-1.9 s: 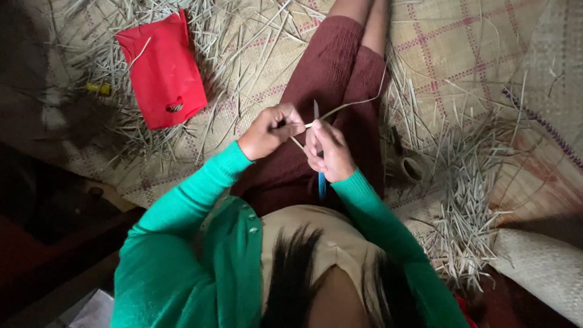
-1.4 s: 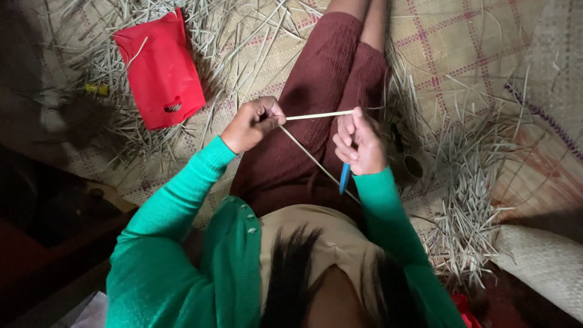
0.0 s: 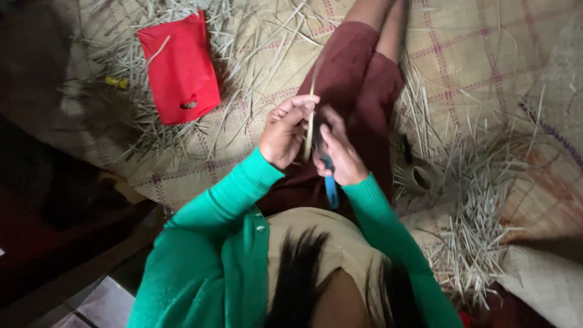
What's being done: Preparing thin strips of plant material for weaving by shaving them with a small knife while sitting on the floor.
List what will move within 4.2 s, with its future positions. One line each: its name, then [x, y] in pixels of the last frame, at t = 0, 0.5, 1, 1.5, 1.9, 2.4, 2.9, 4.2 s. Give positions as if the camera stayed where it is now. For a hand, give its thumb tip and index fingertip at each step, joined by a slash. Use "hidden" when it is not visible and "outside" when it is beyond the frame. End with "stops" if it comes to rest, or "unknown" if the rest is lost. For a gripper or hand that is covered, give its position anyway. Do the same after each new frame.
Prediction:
small knife with blue handle: [326, 166] [328, 150] [321, 151] [314, 149] [315, 152] [338, 144] [347, 152] [365, 141]
thin pale plant strip: [312, 114] [314, 124] [305, 126] [297, 120] [298, 109] [327, 107] [341, 109] [360, 114]
left hand: [312, 108]/[317, 99] [309, 109]/[313, 104] [295, 91]/[300, 87] [280, 54]/[283, 52] [275, 26]/[276, 29] [303, 34]/[314, 41] [339, 114]/[346, 101] [329, 128]/[328, 126]
right hand: [326, 127]/[323, 114] [317, 136]/[312, 150] [306, 139]/[305, 152] [302, 144]/[301, 156] [305, 151]/[306, 165] [330, 141]/[324, 159] [345, 131]/[333, 141] [373, 108]/[361, 126]

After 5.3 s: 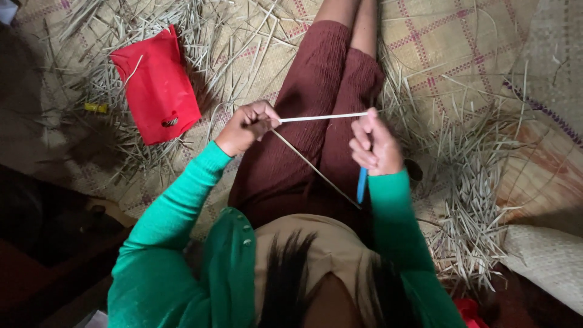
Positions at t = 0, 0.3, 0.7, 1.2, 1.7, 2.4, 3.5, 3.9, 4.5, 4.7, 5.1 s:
small knife with blue handle: [366, 159] [396, 145] [324, 161] [315, 157] [347, 158] [356, 153] [342, 152] [386, 153] [319, 155] stops
thin pale plant strip: [321, 118] [319, 98] [297, 128] [315, 124] [316, 119] [336, 124] [317, 124] [331, 108] [307, 82] [303, 81] [292, 77]
left hand: [271, 124]/[278, 121] [274, 110]/[279, 107] [314, 133]/[312, 131] [302, 131]/[302, 130] [278, 125]/[278, 125] [301, 125]/[307, 114] [272, 117]/[273, 119] [260, 110]/[258, 106] [309, 109]/[310, 103] [308, 108]/[308, 103] [300, 105]/[301, 104]
right hand: [379, 109]/[370, 132] [433, 89]/[418, 103] [323, 122]/[320, 143] [310, 125]/[309, 145] [352, 112]/[346, 131] [365, 121]/[355, 138] [346, 125]/[340, 145] [411, 108]/[402, 129] [305, 135]/[305, 126] [308, 132]/[309, 127] [317, 126]/[316, 132]

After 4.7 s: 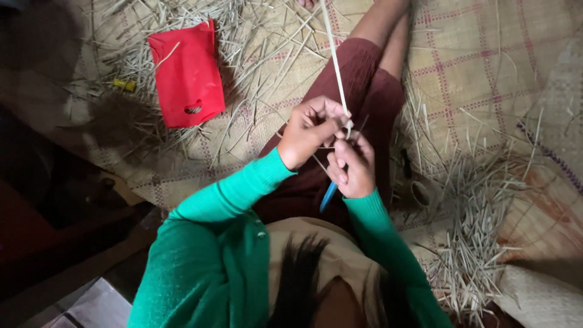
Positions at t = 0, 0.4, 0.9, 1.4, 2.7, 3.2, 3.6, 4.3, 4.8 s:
small knife with blue handle: [343, 165] [345, 169] [341, 168] [355, 166] [353, 160] [379, 171] [447, 169] [432, 165] [347, 168]
thin pale plant strip: [343, 96] [334, 91] [337, 93] [371, 122] [399, 133] [375, 131] [358, 82] [383, 122] [364, 132]
left hand: [344, 121]/[344, 117] [337, 117]/[338, 116] [336, 108]/[337, 111] [341, 139]/[348, 140] [350, 134]/[354, 125] [327, 127]/[330, 128] [309, 101]/[315, 101] [313, 118]/[317, 117] [334, 141]/[337, 142]
right hand: [338, 143]/[339, 140] [348, 139]/[346, 145] [339, 144]/[332, 144] [357, 133]/[346, 156] [358, 125]/[348, 149] [395, 129]/[384, 154] [482, 140]/[466, 153] [482, 126]/[456, 143] [347, 133]/[343, 156]

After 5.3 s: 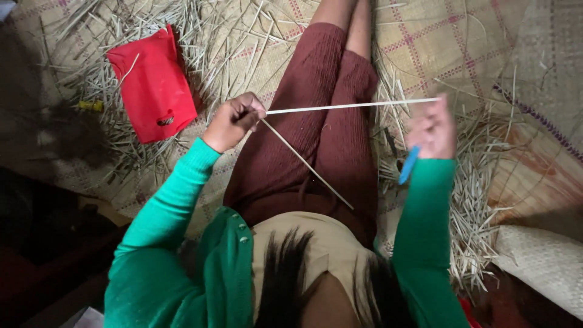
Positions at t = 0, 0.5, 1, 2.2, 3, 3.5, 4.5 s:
small knife with blue handle: [419, 141] [322, 170] [367, 156] [302, 157] [389, 146] [440, 143] [374, 146]
thin pale plant strip: [346, 106] [299, 134] [268, 117] [315, 115] [304, 96] [295, 95] [286, 110]
thin pale plant strip: [305, 162] [305, 162] [305, 162] [305, 162] [305, 162] [305, 162] [310, 148]
left hand: [261, 115]/[263, 116] [308, 139]/[310, 137] [267, 123]/[261, 126] [276, 130]/[278, 135] [208, 93]/[209, 91] [168, 90]/[176, 88] [313, 145]/[313, 144]
right hand: [448, 93]/[435, 113] [319, 121]/[318, 144] [377, 109]/[372, 130] [298, 124]/[293, 143] [409, 96]/[398, 121] [463, 105]/[459, 123] [349, 146]/[359, 137]

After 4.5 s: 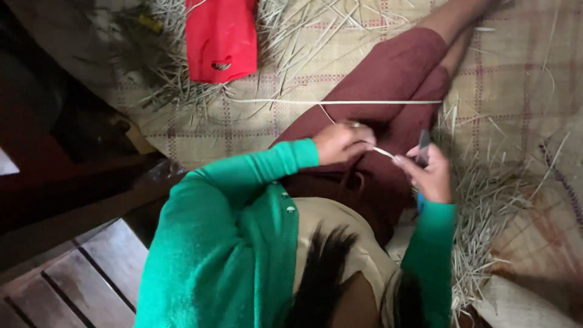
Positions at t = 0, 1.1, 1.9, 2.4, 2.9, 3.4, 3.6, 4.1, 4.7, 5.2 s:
small knife with blue handle: [423, 170] [389, 172] [511, 163] [379, 168] [467, 191] [506, 185] [481, 166] [446, 166] [417, 192] [378, 155]
thin pale plant strip: [332, 102] [332, 102] [332, 102] [332, 102] [332, 102] [332, 102] [332, 102] [339, 97] [376, 78] [345, 129]
thin pale plant strip: [378, 150] [412, 152] [406, 113] [487, 143] [494, 141] [430, 119] [338, 102] [324, 93] [422, 81] [350, 136]
left hand: [372, 148]/[370, 146] [374, 154]/[378, 150] [266, 95]/[267, 97] [360, 142]/[360, 145] [293, 85]/[299, 80] [216, 69]/[223, 71] [181, 79]/[183, 82] [319, 112]/[325, 83] [345, 91]/[349, 93] [369, 136]/[365, 138]
right hand: [398, 161]/[409, 156] [400, 149]/[385, 170] [563, 130]/[540, 138] [383, 136]/[374, 161] [506, 150]/[485, 172] [539, 146]/[525, 166] [508, 129]/[496, 147] [479, 125]/[461, 143] [435, 168]/[423, 172] [380, 130]/[376, 132]

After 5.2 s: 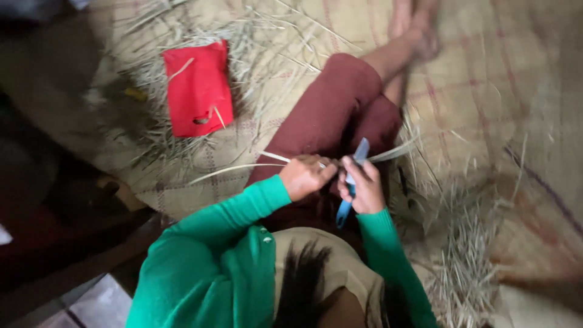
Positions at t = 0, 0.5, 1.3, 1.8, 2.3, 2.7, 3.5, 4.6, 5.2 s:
small knife with blue handle: [352, 182] [414, 189] [377, 227] [415, 234] [455, 245] [410, 194] [432, 173] hidden hidden
thin pale plant strip: [314, 162] [363, 153] [315, 143] [313, 162] stops
thin pale plant strip: [305, 165] [357, 160] [344, 144] [316, 172] stops
pale plant strip offcut: hidden hidden hidden hidden [286, 95] [356, 108] [387, 105] hidden hidden
left hand: [336, 166]/[333, 168] [296, 136]/[290, 139] [245, 142]/[241, 141] [326, 26]/[327, 22] [334, 36]/[332, 32] [381, 154]/[388, 149] [306, 84]/[316, 88] outside outside
right hand: [349, 160]/[346, 163] [421, 162]/[417, 170] [360, 219]/[351, 211] [421, 209]/[406, 213] [458, 235]/[451, 230] [404, 180]/[401, 183] [460, 137]/[438, 155] outside/[449, 6] outside

